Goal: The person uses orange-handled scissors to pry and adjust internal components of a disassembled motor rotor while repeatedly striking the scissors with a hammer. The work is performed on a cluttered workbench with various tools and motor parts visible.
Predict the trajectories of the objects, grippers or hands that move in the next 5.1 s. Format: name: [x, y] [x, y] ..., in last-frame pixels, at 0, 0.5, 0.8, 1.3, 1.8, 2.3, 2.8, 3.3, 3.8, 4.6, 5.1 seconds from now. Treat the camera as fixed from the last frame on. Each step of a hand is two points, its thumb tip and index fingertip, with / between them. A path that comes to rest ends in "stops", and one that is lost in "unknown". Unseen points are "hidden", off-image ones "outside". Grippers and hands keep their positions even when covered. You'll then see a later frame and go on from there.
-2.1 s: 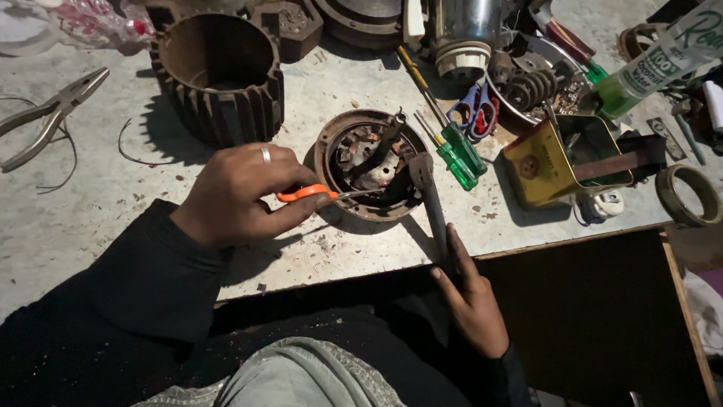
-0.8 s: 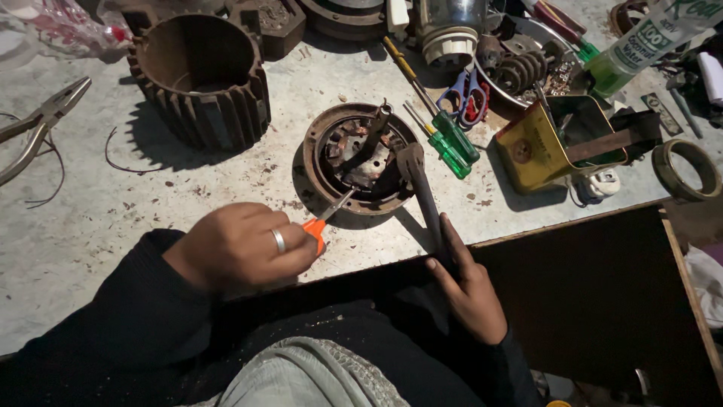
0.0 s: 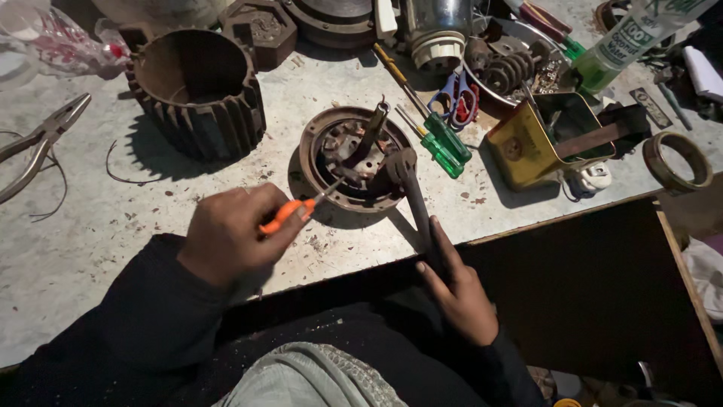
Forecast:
orange-handled scissors: [307, 205] [288, 184] [280, 180] [283, 187] [274, 184] [278, 190] [262, 182] [275, 192] [278, 185] [306, 194] [302, 187]
left hand: [301, 216]/[279, 218] [283, 187]/[264, 181] [260, 182]/[251, 172] [258, 187]/[242, 174] [250, 193]/[231, 184] [250, 206]/[244, 184] [249, 198]/[236, 191] [247, 204]/[245, 189] [250, 200]/[248, 184] [283, 188]/[270, 178] [274, 181]/[261, 176]

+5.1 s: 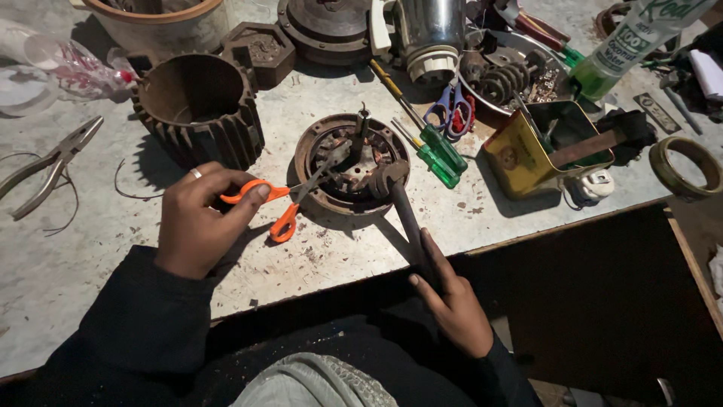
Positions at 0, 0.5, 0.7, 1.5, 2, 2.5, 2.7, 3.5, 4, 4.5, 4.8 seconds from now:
orange-handled scissors: [291, 197] [293, 197] [295, 196] [302, 194] [301, 195] [301, 199] [306, 199] [295, 194] [287, 183] [283, 182] [274, 180]
claw hammer: [408, 218] [407, 219] [406, 219] [405, 219] [405, 218] [405, 222] [407, 218] [426, 192] [452, 191] [474, 189] [401, 213]
left hand: [264, 192]/[252, 187] [260, 188]/[251, 186] [264, 188]/[255, 185] [267, 187]/[264, 191] [273, 185]/[262, 185] [285, 200]/[268, 191] [290, 206]/[272, 198] [273, 187]/[260, 182] [262, 178]/[252, 170] [257, 180]/[250, 171] [250, 178]/[241, 171]
right hand: [412, 279]/[428, 230] [412, 281]/[427, 230] [410, 279]/[426, 230] [410, 281]/[425, 232] [409, 281]/[425, 230] [411, 284]/[425, 234] [412, 279]/[427, 229] [443, 236]/[434, 212] [470, 237]/[465, 202] [480, 228]/[478, 192] [413, 258]/[409, 212]

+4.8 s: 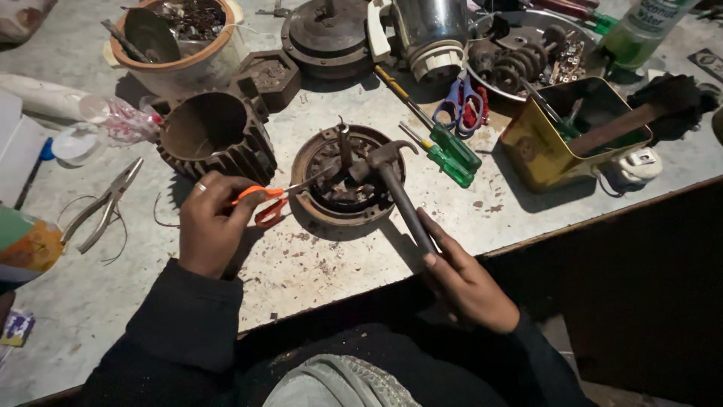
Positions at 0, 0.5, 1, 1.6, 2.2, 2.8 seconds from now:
claw hammer: [408, 211] [410, 209] [402, 208] [403, 207] [399, 211] [387, 217]
right hand: [424, 256]/[417, 210] [426, 257]/[424, 213] [420, 260]/[417, 218] [421, 258]/[418, 214] [417, 265]/[415, 219] [413, 271]/[407, 226]

